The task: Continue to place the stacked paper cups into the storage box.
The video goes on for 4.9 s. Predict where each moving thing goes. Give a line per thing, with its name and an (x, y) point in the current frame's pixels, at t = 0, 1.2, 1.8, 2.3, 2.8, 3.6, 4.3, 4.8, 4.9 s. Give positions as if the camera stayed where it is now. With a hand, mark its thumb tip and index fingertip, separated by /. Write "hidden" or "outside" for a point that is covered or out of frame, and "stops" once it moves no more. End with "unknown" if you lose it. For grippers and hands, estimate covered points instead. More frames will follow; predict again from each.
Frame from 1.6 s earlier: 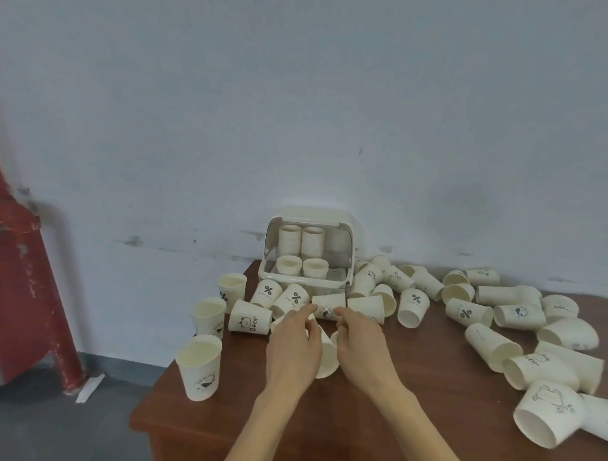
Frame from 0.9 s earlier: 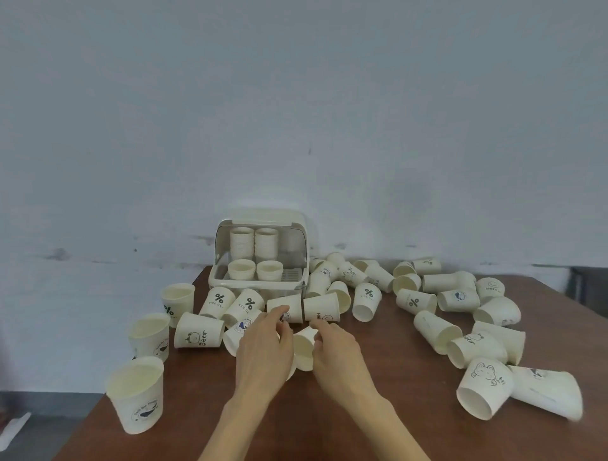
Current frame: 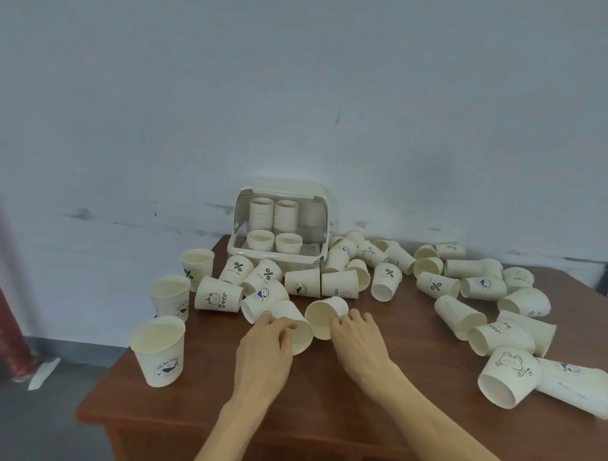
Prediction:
white paper cup: (293, 326) (291, 259) (269, 194) (256, 201) (252, 200) (259, 219) (264, 234) stops
white paper cup with animal drawing: (326, 317) (336, 260) (307, 213) (301, 214) (294, 222) (288, 237) stops
left hand: (285, 326)/(299, 322) (285, 269)/(288, 260) (267, 198)/(268, 196) (252, 207)/(255, 209) (247, 204)/(248, 205) (253, 214)/(254, 219) (258, 226)/(261, 225) (268, 225)/(272, 218) (267, 229)/(271, 221)
right hand: (348, 334)/(339, 326) (342, 299)/(340, 287) (309, 229)/(308, 227) (305, 225)/(304, 223) (303, 230)/(301, 230) (302, 251)/(295, 230) (301, 246)/(296, 224) (302, 237)/(298, 217) (303, 235)/(299, 215)

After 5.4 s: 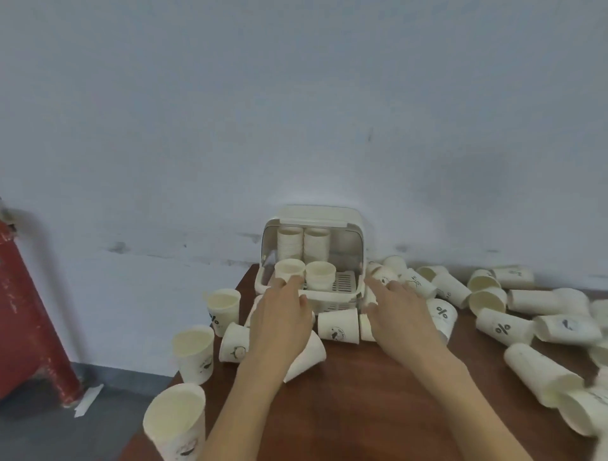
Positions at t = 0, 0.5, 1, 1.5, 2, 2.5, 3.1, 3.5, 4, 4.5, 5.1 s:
white paper cup with percent sign: (442, 318) (442, 318) (442, 318) (442, 318) (442, 318) (438, 323) (445, 336) (455, 338) (450, 335) (442, 327) (374, 289)
white paper cup with HELLO smiley: (367, 327) (367, 327) (367, 327) (367, 327) (367, 327) (367, 327) (367, 327) (380, 326) (386, 323) (400, 307) (345, 296)
left hand: (301, 290)/(304, 272) (351, 350)/(352, 323) (419, 371)/(418, 349) (440, 367)/(441, 350) (418, 346)/(418, 327) (400, 331)/(401, 316) (407, 343)/(406, 329) (406, 335)/(411, 320) (406, 334)/(412, 321) (392, 326)/(400, 310) (339, 280)/(336, 286)
right hand: (373, 298)/(366, 270) (440, 379)/(428, 358) (485, 391)/(474, 373) (474, 359)/(471, 350) (466, 337)/(462, 330) (435, 304)/(443, 304) (452, 330)/(458, 332) (462, 330)/(467, 336) (456, 325)/(460, 331) (450, 316)/(452, 323) (383, 285)/(386, 294)

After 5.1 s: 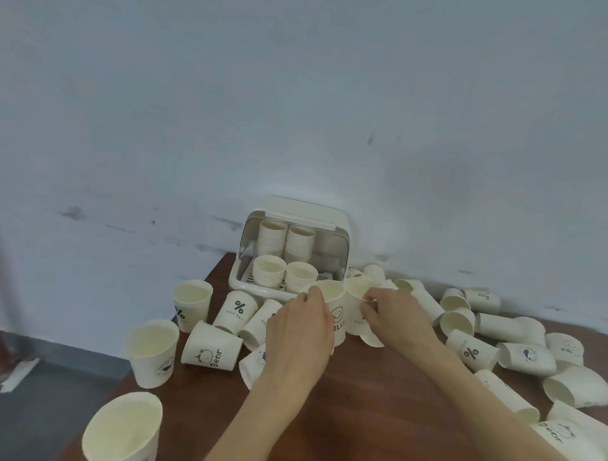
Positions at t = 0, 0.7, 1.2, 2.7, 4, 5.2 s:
white paper cup with percent sign: (358, 304) (301, 265) (304, 273) stops
white paper cup with HELLO smiley: (330, 311) (279, 305) (273, 268) stops
left hand: (326, 293)/(322, 298) (272, 297)/(269, 302) (272, 269)/(269, 270) (330, 294)/(328, 280) (471, 398)/(470, 371) outside
right hand: (367, 300)/(368, 309) (308, 261)/(310, 267) (312, 287)/(307, 283) (368, 317)/(360, 296) (495, 419)/(490, 385) outside

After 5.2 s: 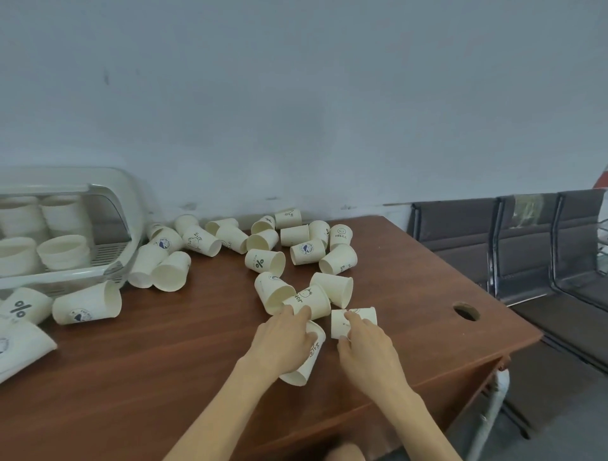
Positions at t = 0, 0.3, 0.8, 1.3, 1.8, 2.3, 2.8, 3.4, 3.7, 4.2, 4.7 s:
white paper cup with rabbit drawing: (306, 355) (305, 355) (298, 333) (274, 316) (205, 311) (137, 314) (82, 321) (14, 305) (17, 300) (3, 281) outside
white paper cup with blue whale logo: (353, 322) (352, 322) (348, 318) (325, 295) (247, 291) (176, 297) (134, 297) (55, 242) (45, 217) (55, 245) (56, 244)
left hand: (313, 328)/(306, 319) (311, 333)/(303, 323) (297, 334)/(295, 338) (274, 315)/(271, 320) (198, 310)/(198, 316) (128, 314)/(130, 318) (67, 324)/(73, 330) outside outside/(2, 307) outside outside
right hand: (344, 330)/(345, 303) (359, 328)/(369, 306) (365, 322)/(369, 326) (339, 299)/(337, 296) (263, 287)/(265, 283) (191, 285)/(195, 286) (143, 288)/(148, 287) (65, 240)/(66, 242) (54, 216)/(59, 220) (72, 253)/(72, 258) (79, 254)/(68, 238)

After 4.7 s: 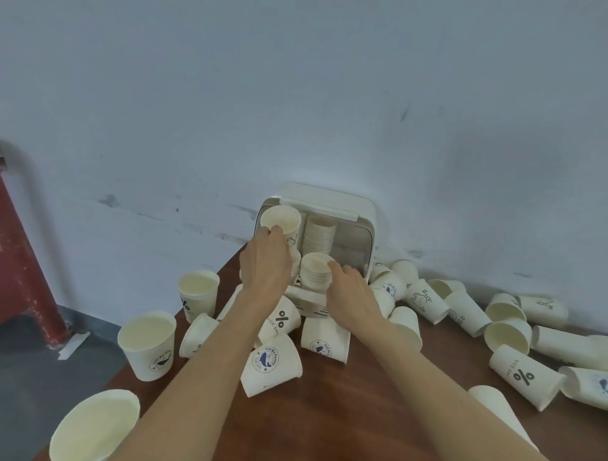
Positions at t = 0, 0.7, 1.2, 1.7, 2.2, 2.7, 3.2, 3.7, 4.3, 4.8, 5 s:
white paper cup with rabbit drawing: (282, 224) (284, 254) stops
white paper cup with percent sign: (525, 377) (525, 377) (525, 377) (525, 377) (525, 377) (525, 377) (516, 367) (486, 352) (478, 293) (471, 298) (475, 301)
left hand: (279, 234)/(276, 240) (273, 267)/(277, 256) (301, 269)/(300, 245) (365, 321)/(363, 300) (428, 402)/(432, 364) (478, 439)/(480, 397) (495, 440)/(503, 407) (467, 427)/(487, 402) (445, 319)/(447, 310) (423, 288)/(425, 292) (424, 292)/(429, 292)
right hand: (337, 285)/(330, 265) (337, 294)/(329, 272) (351, 296)/(339, 272) (401, 344)/(389, 315) (487, 434)/(476, 380) outside/(528, 408) (578, 396)/(574, 395) (533, 361)/(527, 364) (523, 307)/(521, 318) (517, 307)/(516, 310) (524, 310)/(524, 313)

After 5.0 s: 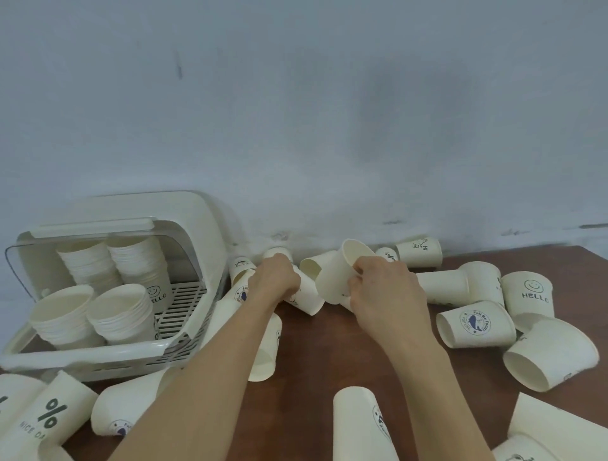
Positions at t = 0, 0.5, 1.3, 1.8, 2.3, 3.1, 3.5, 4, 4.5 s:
white paper cup with percent sign: (340, 272) (355, 271) (259, 288) (182, 335) (67, 287) (109, 293) (86, 302) (79, 303) (56, 305)
white paper cup with NICE animal drawing: (304, 292) (299, 276) (173, 316) (36, 398) outside outside outside (35, 305) outside
left hand: (285, 282)/(286, 281) (283, 259)/(286, 264) (156, 308)/(162, 310) (16, 387)/(27, 388) outside outside outside (35, 314)/(55, 307) (39, 305)/(58, 283)
right hand: (365, 275)/(364, 279) (374, 273)/(372, 277) (278, 304)/(271, 309) (185, 345)/(193, 351) (80, 285)/(95, 300) (121, 316)/(120, 313) (125, 324)/(115, 308) (120, 326)/(111, 310) (135, 329)/(121, 301)

